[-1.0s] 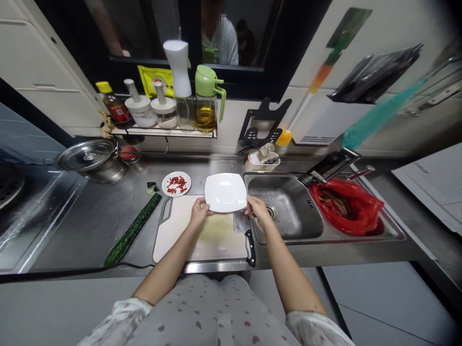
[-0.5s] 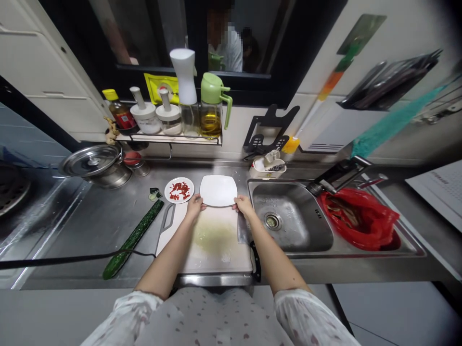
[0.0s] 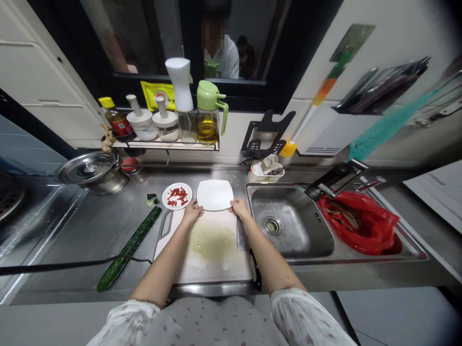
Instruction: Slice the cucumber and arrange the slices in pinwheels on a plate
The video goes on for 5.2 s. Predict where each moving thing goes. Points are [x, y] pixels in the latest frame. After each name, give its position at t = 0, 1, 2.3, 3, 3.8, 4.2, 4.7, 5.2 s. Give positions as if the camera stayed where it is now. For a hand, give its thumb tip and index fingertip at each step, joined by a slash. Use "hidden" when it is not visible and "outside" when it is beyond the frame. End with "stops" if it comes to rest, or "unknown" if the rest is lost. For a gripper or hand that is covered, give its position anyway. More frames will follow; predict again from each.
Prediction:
long green cucumber: [131, 247] [131, 247] [131, 244] [160, 252] [159, 257] stops
black-handled cleaver: [245, 241] [245, 241] [245, 240] [249, 243] [207, 238] [203, 241] stops
left hand: [205, 206]/[200, 199] [202, 206]/[197, 197] [149, 231]/[148, 217] [178, 250]/[184, 234] [195, 240]/[199, 234] stops
right hand: [231, 202]/[231, 204] [230, 202]/[230, 201] [246, 246]/[252, 239] [250, 245]/[252, 241] [214, 251]/[212, 246] [209, 253]/[207, 248] [210, 262]/[207, 256] [210, 261]/[206, 254]

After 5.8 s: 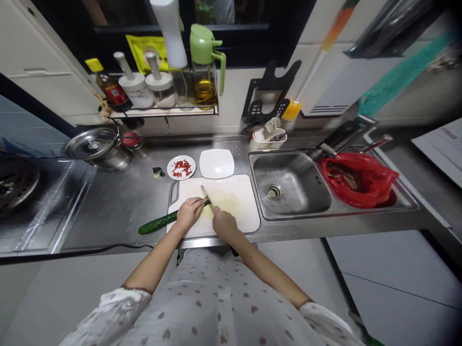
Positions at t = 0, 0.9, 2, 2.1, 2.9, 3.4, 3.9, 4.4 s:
black-handled cleaver: [210, 203] [211, 204] [210, 205] [210, 204] [215, 210] [227, 207] [230, 213] [225, 210]
thin cucumber slice: hidden hidden hidden hidden hidden [219, 198] [214, 200] [199, 190]
left hand: [204, 205]/[208, 200] [204, 205]/[207, 200] [203, 205]/[207, 200] [204, 204]/[207, 200] [203, 204]/[206, 200] [206, 200]/[207, 190] [214, 202]/[213, 198] [201, 190]/[197, 187]
right hand: [218, 218]/[215, 213] [218, 220]/[215, 216] [219, 220]/[215, 216] [218, 219]/[214, 215] [224, 223]/[221, 220] [236, 216]/[234, 206] [235, 218]/[232, 206] [234, 219]/[232, 207]

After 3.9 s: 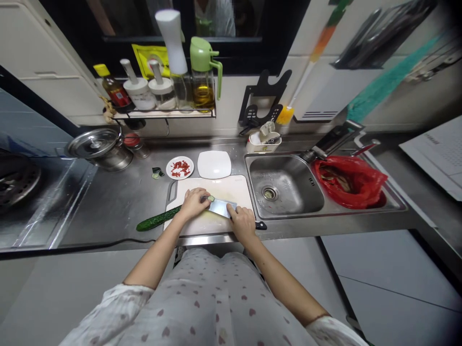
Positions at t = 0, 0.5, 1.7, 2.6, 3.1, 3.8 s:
thin cucumber slice: [211, 198] [197, 188] [180, 184] stops
left hand: [210, 200]/[210, 196] [198, 188]/[195, 186] [178, 187]/[180, 181] [180, 187]/[182, 185] [181, 187]/[183, 186] [180, 187]/[180, 180]

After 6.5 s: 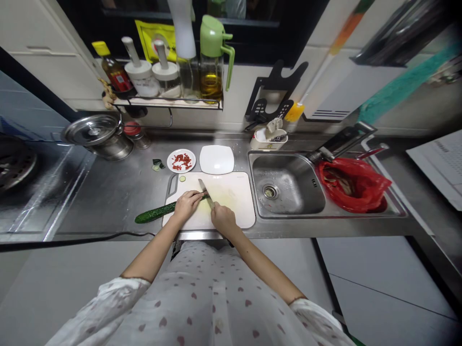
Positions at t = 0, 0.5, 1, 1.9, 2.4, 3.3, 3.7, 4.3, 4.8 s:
right hand: [215, 209]/[214, 209] [213, 211]/[212, 210] [209, 204]/[208, 201] [211, 208]/[209, 206] [214, 214]/[211, 212] [212, 212]/[210, 209] [214, 217]/[211, 214] [214, 217]/[211, 215] [210, 209]/[208, 206]

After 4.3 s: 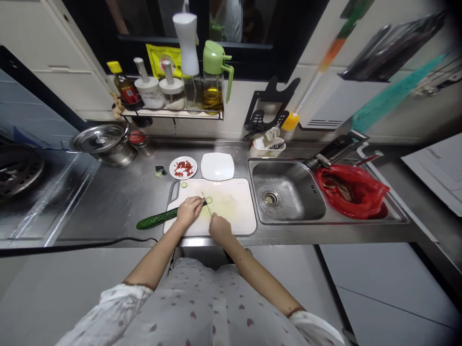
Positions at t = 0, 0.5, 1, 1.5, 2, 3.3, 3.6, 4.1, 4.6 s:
black-handled cleaver: [208, 207] [205, 201] [211, 216] [224, 221] [231, 218] [234, 214] stops
thin cucumber slice: [209, 200] [209, 200] [209, 200] [209, 200] [210, 200] [202, 187] [186, 186] stops
left hand: [202, 203]/[205, 201] [202, 203]/[205, 202] [202, 204]/[205, 201] [203, 202]/[204, 198] [209, 201]/[209, 200] [199, 187]/[200, 185] [185, 185]/[183, 183] stops
right hand: [215, 223]/[212, 221] [211, 215]/[209, 211] [219, 230]/[216, 228] [232, 234]/[230, 234] [238, 230]/[236, 232] [239, 225]/[237, 226] stops

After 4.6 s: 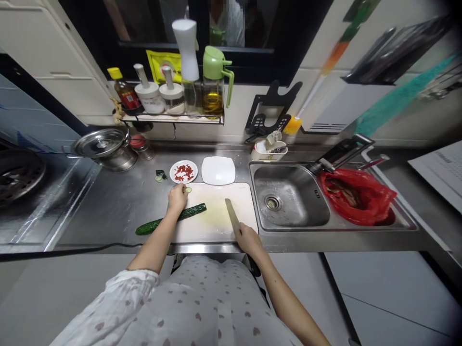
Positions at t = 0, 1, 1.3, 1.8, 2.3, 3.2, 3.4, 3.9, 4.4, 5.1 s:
black-handled cleaver: [234, 218] [214, 211] [210, 210] [209, 209] [206, 205] [209, 212] [207, 208] [206, 206] stops
left hand: [186, 191]/[186, 189] [202, 208]/[205, 206] stops
right hand: [239, 229]/[237, 231] [220, 223]/[219, 223] [217, 222]/[216, 223] [216, 222]/[214, 222] [213, 218]/[211, 216] [215, 226]/[213, 225] [214, 223]/[211, 221] [212, 221]/[210, 218] stops

